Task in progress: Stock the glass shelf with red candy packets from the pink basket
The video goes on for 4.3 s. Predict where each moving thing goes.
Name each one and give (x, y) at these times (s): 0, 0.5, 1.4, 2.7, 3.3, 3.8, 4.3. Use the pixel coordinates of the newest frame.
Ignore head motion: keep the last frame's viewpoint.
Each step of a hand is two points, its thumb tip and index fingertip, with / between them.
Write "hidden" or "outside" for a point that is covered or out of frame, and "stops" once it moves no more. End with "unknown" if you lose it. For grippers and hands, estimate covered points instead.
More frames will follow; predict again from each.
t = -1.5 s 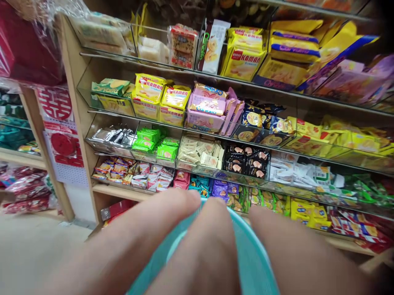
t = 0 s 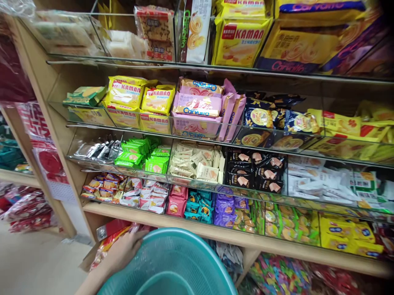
teal plastic basket: (169, 275) (176, 262) (174, 256) (170, 258) stops
beige snack packet: (207, 173) (207, 173) (204, 170) (212, 185) (201, 230) (199, 234) (197, 216)
left hand: (142, 241)/(151, 232) (140, 243)/(147, 234) (135, 243)/(140, 228) (179, 168)/(185, 155) (188, 167)/(191, 161) (190, 164)/(190, 164) (186, 164)/(186, 162)

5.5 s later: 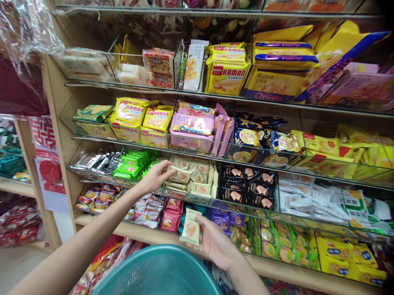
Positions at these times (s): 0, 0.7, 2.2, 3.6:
beige snack packet: (191, 227) (186, 242) hidden hidden
beige snack packet: (180, 175) (178, 230) (175, 273) hidden
left hand: (176, 171)/(175, 170) (179, 221)/(176, 221) (170, 185)/(170, 184) (184, 175)/(184, 180)
right hand: (196, 214)/(189, 215) (192, 218)/(180, 224) (173, 265)/(171, 260) unknown

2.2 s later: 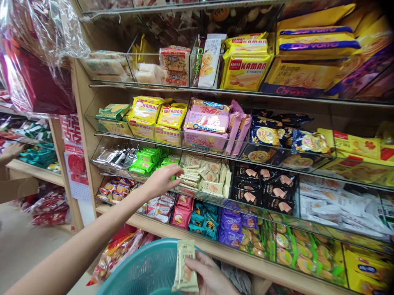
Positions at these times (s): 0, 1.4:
left hand: (183, 181)/(183, 180) (198, 172)/(197, 176)

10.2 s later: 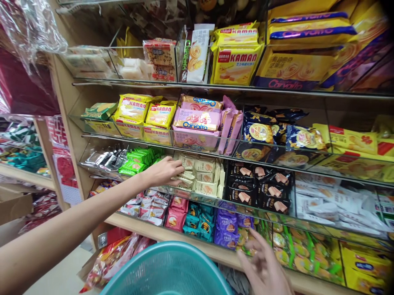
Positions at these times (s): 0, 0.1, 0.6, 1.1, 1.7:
stack of beige snack packets: (185, 179) (185, 179) (184, 179) (183, 177) (172, 196)
left hand: (181, 180)/(180, 175) (181, 180)/(179, 176) (179, 181)/(180, 175) (171, 180)/(171, 158) (185, 198)/(171, 184)

